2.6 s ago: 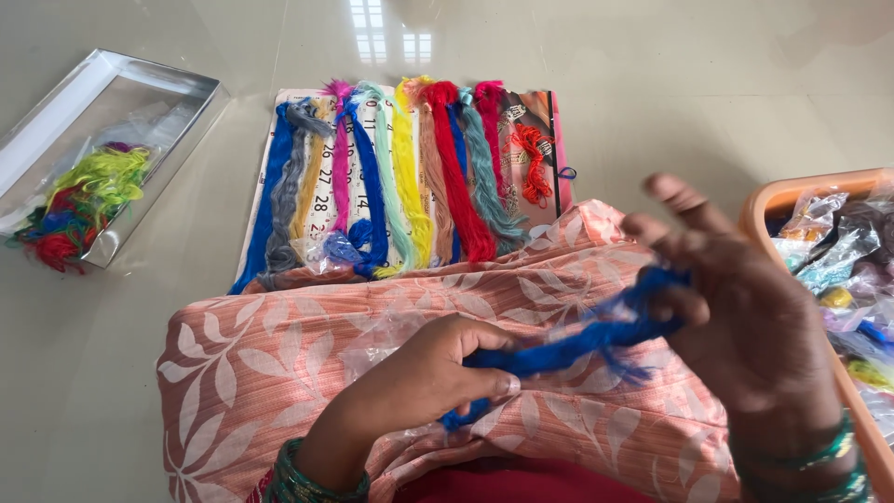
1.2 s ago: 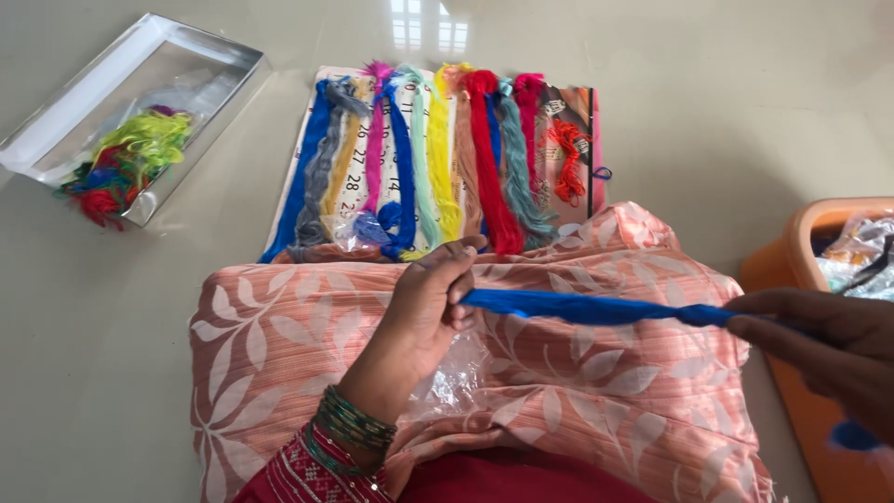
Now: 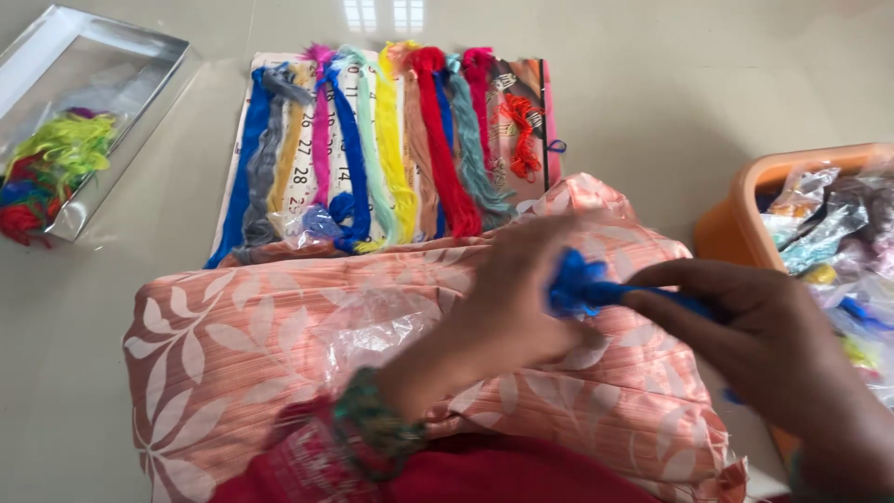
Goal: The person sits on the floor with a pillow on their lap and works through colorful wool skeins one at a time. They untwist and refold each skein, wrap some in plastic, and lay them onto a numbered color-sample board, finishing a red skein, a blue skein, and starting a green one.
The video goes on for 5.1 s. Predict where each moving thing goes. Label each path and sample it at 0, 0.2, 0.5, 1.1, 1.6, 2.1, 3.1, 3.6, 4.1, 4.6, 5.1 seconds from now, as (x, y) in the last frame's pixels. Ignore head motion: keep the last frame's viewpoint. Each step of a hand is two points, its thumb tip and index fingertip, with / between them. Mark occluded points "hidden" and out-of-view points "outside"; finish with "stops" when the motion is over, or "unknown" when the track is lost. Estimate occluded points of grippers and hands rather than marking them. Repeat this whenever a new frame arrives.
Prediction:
long blue thread skein: (598, 292) (613, 269) (576, 310) (589, 303) (579, 302) (574, 298) (568, 293) (560, 289) (596, 328) (595, 319) (586, 319)
left hand: (584, 311)/(591, 223) (537, 252)/(551, 244) (461, 245)/(465, 233) (610, 355)/(603, 344) (580, 328)/(569, 318) (581, 333)/(573, 339) (585, 337)/(575, 335) (580, 332)/(572, 335) (580, 315)/(579, 317) (580, 313)/(583, 313) (585, 310)/(584, 316)
right hand: (658, 302)/(651, 290) (684, 296)/(678, 283) (658, 352)/(660, 354) (643, 360)/(631, 320) (606, 343)/(592, 317) (592, 356)/(593, 329) (595, 352)/(598, 325) (614, 347)/(608, 312) (648, 316)/(633, 307) (619, 340)/(605, 294) (612, 327)/(596, 294)

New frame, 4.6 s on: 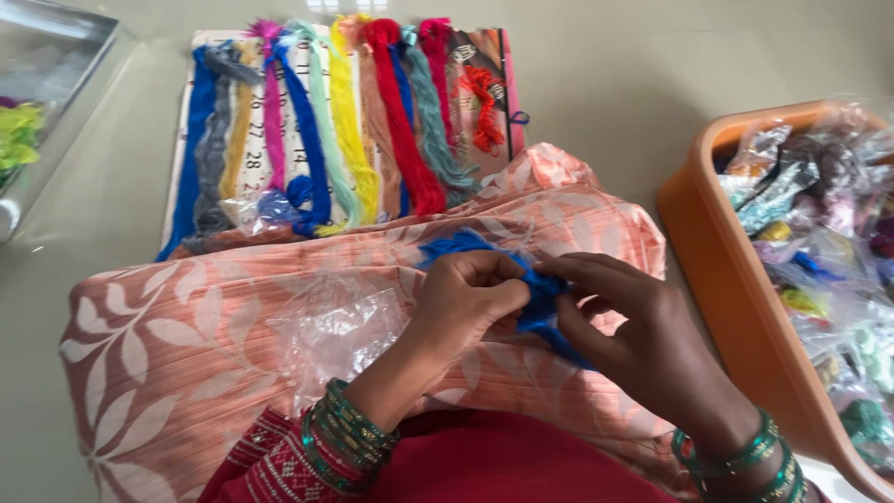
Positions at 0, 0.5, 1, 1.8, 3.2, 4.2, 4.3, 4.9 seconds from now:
long blue thread skein: (538, 291) (530, 292) (535, 281) (526, 296) (545, 278) (484, 227) (467, 227) (384, 213)
left hand: (524, 287)/(529, 286) (529, 283)/(530, 289) (508, 268)/(512, 276) (506, 261)/(519, 272) (484, 252)/(490, 278) (464, 254)/(470, 275) (436, 244)/(446, 262) (363, 216)/(393, 213)
right hand: (560, 310)/(544, 264) (553, 297)/(536, 265) (581, 272)/(573, 286) (549, 297)/(538, 260) (602, 269)/(580, 262) (534, 251)/(522, 225) (552, 222)/(521, 215) (456, 315)/(429, 238)

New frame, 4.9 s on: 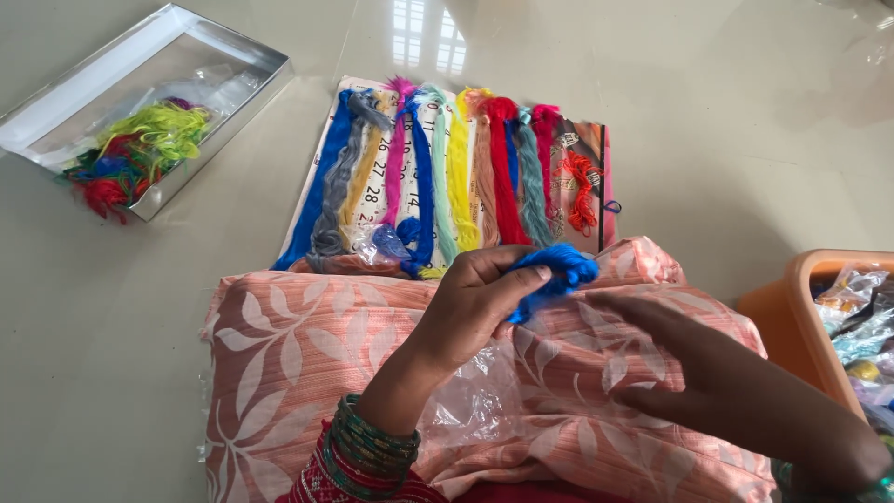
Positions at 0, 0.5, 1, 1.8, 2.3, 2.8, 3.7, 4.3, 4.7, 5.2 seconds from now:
long blue thread skein: (556, 271) (579, 247) (537, 162) (545, 156) (570, 189) (513, 166) (521, 187) (553, 179) (557, 162) (534, 132)
left hand: (540, 270)/(559, 272) (539, 270)/(545, 275) (497, 221)/(486, 236) (448, 222)/(444, 230) (434, 226)/(444, 214) (526, 166)/(502, 127) (524, 201)/(532, 199) (503, 262)/(476, 204) (527, 231)/(488, 151) (494, 211)/(506, 205)
right hand: (611, 381)/(588, 302) (648, 250)/(617, 231) (640, 92)/(597, 82) (702, 56)/(672, 44) (592, 117)/(586, 108) (526, 114)/(526, 114) (542, 177)/(523, 169) (608, 56)/(598, 47) (594, 66)/(594, 55) (617, 11)/outside

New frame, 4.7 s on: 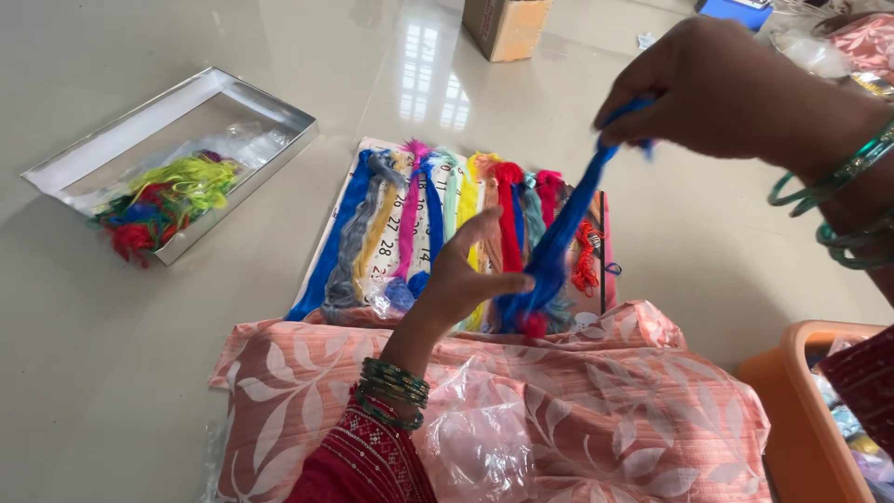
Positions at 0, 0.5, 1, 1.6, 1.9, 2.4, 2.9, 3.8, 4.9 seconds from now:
long blue thread skein: (566, 224) (524, 186) (642, 172) hidden (494, 182) (467, 166) (432, 188) stops
small tangle of blue thread: (416, 285) (416, 285) (416, 285) (416, 285) (416, 285) (416, 285) (416, 285) (416, 285) (392, 280)
small crumpled clear plastic bag: (388, 296) (388, 296) (388, 296) (388, 296) (388, 296) (388, 296) (388, 296) (269, 299) (173, 361)
left hand: (534, 284)/(498, 208) (501, 263)/(512, 257) (505, 313)/(496, 279) (588, 288)/(555, 198) (541, 268)/(555, 269) (490, 300)/(487, 310) (474, 334)/(471, 339) (264, 291)/(250, 295) (154, 390)/(163, 386)
right hand: (600, 143)/(599, 133) (620, 101)/(612, 90) (753, 8)/(746, 6) (588, 171)/(584, 165) (585, 96)/(580, 87) (479, 115)/(480, 117) (447, 146)/(449, 128) (834, 367)/(826, 355) (405, 306)/(389, 292)

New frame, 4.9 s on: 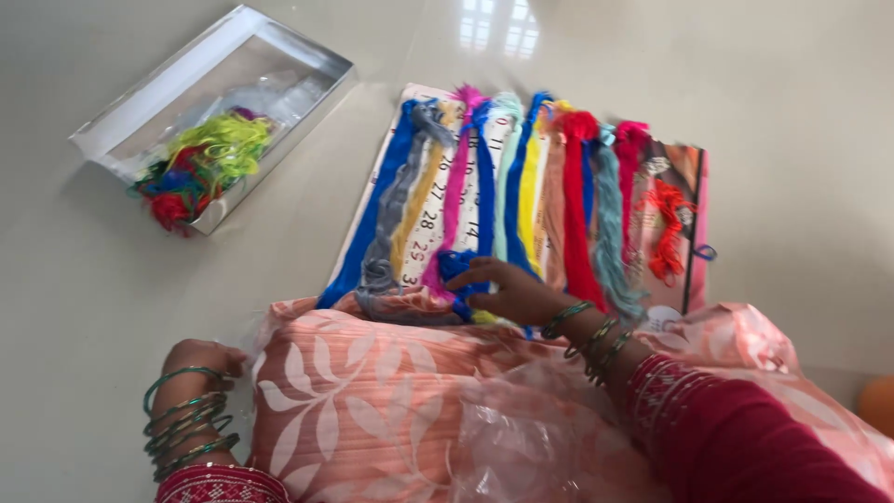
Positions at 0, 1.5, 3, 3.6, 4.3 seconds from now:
small tangle of blue thread: (458, 270) outside outside (750, 475) (287, 234)
left hand: (238, 361)/(246, 356) outside/(732, 499) (865, 449)/(853, 438) (718, 323)/(708, 323) (257, 175)/(257, 166)
right hand: (472, 303)/(454, 285) outside outside/(746, 432) (857, 418)/(764, 361) (657, 344)/(650, 331)

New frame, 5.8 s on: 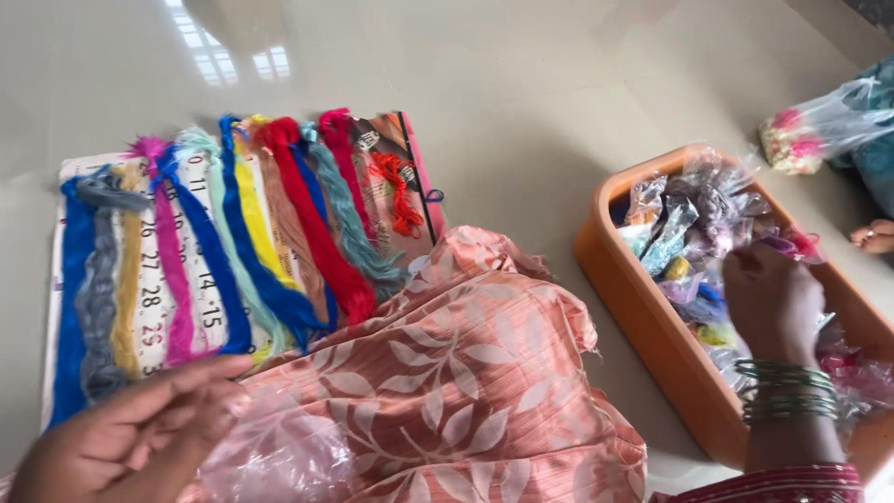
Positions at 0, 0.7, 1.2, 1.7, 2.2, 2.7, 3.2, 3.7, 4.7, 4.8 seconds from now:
green thread skein: hidden (666, 260) (532, 286) (306, 363) (300, 377) (368, 325) (420, 307) (371, 321) stops
clear plastic bag: (279, 454) (279, 454) (279, 454) (279, 454) (279, 454) (279, 454) (348, 499) (208, 470) outside outside
clear plastic pouch: hidden (671, 256) (552, 271) (310, 354) (300, 376) (253, 379) (353, 457) (214, 434) outside outside
left hand: (207, 418)/(218, 370) (248, 429)/(252, 383) (390, 401)/(388, 330) (272, 379)/(307, 360) (243, 379)/(256, 359) (166, 403)/(213, 416) (337, 482)/(329, 461) (203, 490)/(204, 454) outside outside
right hand: (718, 253)/(725, 255) (681, 244)/(691, 239) (597, 255)/(596, 243) (381, 340)/(372, 315) (376, 365)/(373, 334) (405, 322)/(392, 304) (451, 290)/(431, 272) (396, 292)/(379, 280) stops

